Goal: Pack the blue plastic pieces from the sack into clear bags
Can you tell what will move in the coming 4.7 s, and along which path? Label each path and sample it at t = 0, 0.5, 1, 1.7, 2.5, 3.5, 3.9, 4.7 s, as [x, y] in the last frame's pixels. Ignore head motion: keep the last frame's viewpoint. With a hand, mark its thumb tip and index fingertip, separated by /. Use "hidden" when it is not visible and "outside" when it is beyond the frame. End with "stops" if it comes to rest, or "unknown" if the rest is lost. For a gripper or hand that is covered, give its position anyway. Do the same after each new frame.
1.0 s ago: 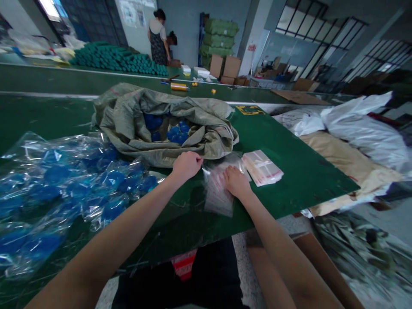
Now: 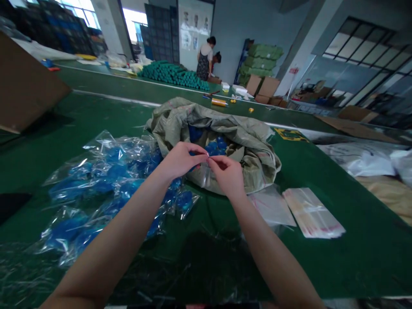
clear plastic bag: [206, 172] [206, 171] [206, 171] [205, 170] [204, 161] [208, 160] [213, 150] [226, 139]
blue plastic piece: hidden hidden [195, 154] [205, 165] [216, 163] [214, 162] [226, 163] [243, 161]
left hand: [208, 157]/[209, 158] [206, 157]/[208, 157] [204, 156]/[205, 156] [208, 155]/[206, 154] [200, 152]/[198, 150] [205, 154]/[210, 154] [208, 152]/[211, 152] [216, 152]/[217, 150]
right hand: [209, 160]/[207, 161] [209, 163]/[211, 161] [214, 167]/[208, 165] [201, 170]/[205, 157] [210, 167]/[217, 152] [210, 168]/[211, 156] [214, 161]/[219, 162] [235, 155]/[233, 160]

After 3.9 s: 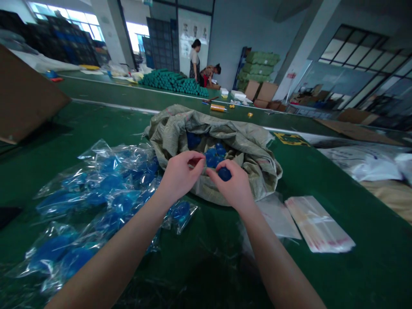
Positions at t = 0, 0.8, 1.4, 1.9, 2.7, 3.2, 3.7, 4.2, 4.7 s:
clear plastic bag: [209, 160] [219, 152] [224, 154] [220, 157] [218, 162] [214, 164] stops
blue plastic piece: [223, 173] [241, 172] [246, 181] [246, 184] [252, 195] [223, 174] [215, 170] [218, 168] [218, 168]
left hand: [204, 162]/[207, 161] [211, 163]/[213, 161] [214, 172]/[215, 177] [212, 171]/[211, 173] [212, 177]/[206, 185] [208, 167]/[204, 172] [207, 166]/[204, 171] [208, 166]/[203, 171] [209, 161]/[203, 168]
right hand: [210, 171]/[216, 172] [232, 165]/[231, 170] [236, 170]/[235, 176] [235, 174]/[234, 179] [234, 181]/[234, 186] [218, 174]/[220, 175] [214, 175]/[216, 158] [217, 172]/[217, 159] [217, 174]/[215, 161]

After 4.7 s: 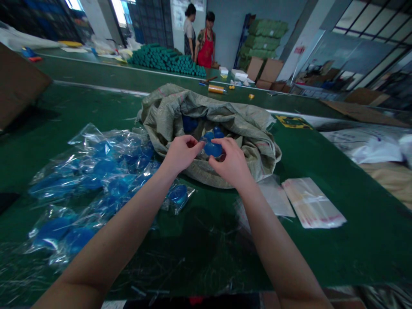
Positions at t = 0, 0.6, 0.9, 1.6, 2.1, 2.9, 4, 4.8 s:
blue plastic piece: [214, 149] [220, 140] [220, 141] [210, 145] [210, 149] [214, 148] [219, 148] [217, 151]
left hand: [204, 142]/[199, 150] [201, 141]/[197, 145] [201, 140]/[198, 147] [201, 139]/[198, 147] [204, 141]/[202, 148] [208, 148]/[206, 143] [213, 152]/[209, 151] [207, 146]/[209, 149]
right hand: [213, 156]/[210, 142] [215, 142]/[223, 131] [220, 138]/[221, 128] [208, 153]/[208, 142] [206, 154]/[205, 146] [209, 148]/[213, 143] [216, 143]/[224, 147] [230, 143]/[228, 145]

